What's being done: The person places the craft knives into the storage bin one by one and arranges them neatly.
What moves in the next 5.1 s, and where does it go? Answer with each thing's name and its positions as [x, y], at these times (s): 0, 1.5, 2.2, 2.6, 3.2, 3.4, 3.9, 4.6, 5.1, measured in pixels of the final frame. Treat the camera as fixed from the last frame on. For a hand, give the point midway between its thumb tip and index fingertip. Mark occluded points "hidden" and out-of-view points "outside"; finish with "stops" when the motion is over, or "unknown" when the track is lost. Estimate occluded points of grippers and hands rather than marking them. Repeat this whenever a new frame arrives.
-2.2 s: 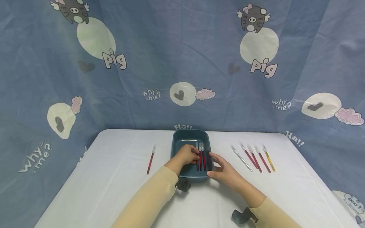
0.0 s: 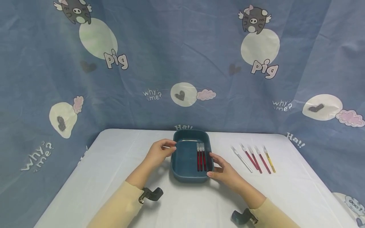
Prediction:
red craft knife: [152, 160] [152, 160] [150, 160] [150, 160] [151, 160] [152, 159] [155, 155] [170, 151] [181, 148]
left hand: [171, 145] [150, 155] [148, 157] [147, 156] [148, 156] [149, 155] [151, 150] [167, 146] [178, 144]

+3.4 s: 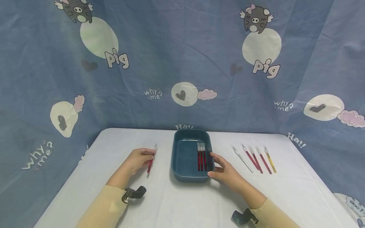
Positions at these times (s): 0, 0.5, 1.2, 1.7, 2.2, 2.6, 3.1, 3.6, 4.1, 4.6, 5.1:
red craft knife: [152, 158] [156, 154] [171, 151] [182, 148] [190, 149] [193, 151] [195, 155] stops
left hand: [149, 154] [152, 150] [167, 146] [179, 143] [188, 145] [190, 148] [192, 152] stops

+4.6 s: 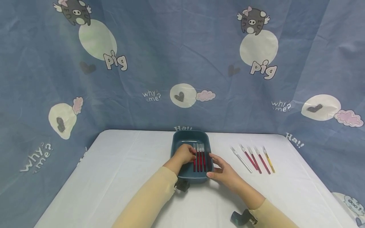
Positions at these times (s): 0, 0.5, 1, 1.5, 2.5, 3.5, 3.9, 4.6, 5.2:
left hand: [190, 156] [191, 156] [191, 153] [190, 141] [175, 145] [171, 154] [171, 157] [171, 161] [171, 162]
right hand: [203, 163] [203, 162] [203, 163] [203, 163] [203, 163] [203, 163] [203, 163] [204, 161] [213, 160]

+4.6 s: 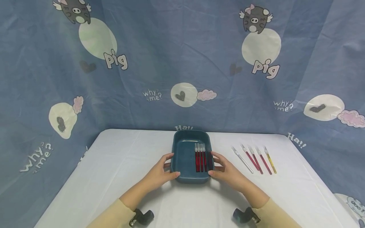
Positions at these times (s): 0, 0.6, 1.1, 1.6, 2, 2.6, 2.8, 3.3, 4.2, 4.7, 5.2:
right hand: [205, 161] [214, 161] [231, 155] [247, 150] [255, 149] [263, 152] [263, 153] [262, 157] stops

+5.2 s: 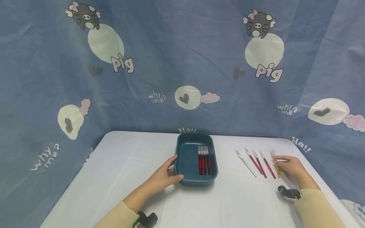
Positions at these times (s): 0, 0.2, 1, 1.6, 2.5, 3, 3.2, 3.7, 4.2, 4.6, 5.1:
yellow craft knife: [277, 164] [278, 163] [279, 158] [267, 150] [243, 146] [226, 145] [220, 145] [204, 148] [193, 151] [188, 152] [183, 157]
right hand: [268, 161] [270, 160] [268, 155] [258, 148] [233, 143] [219, 142] [212, 143] [197, 145] [186, 148] [181, 149] [177, 155]

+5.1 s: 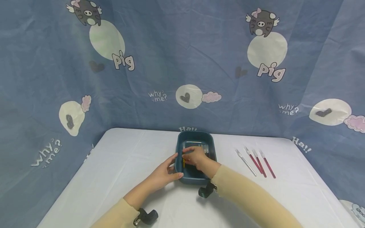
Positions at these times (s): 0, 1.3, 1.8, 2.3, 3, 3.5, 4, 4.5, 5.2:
right hand: [177, 153] [176, 154] [177, 154] [176, 155] [177, 153] [179, 150] [186, 147] [205, 146] [240, 147]

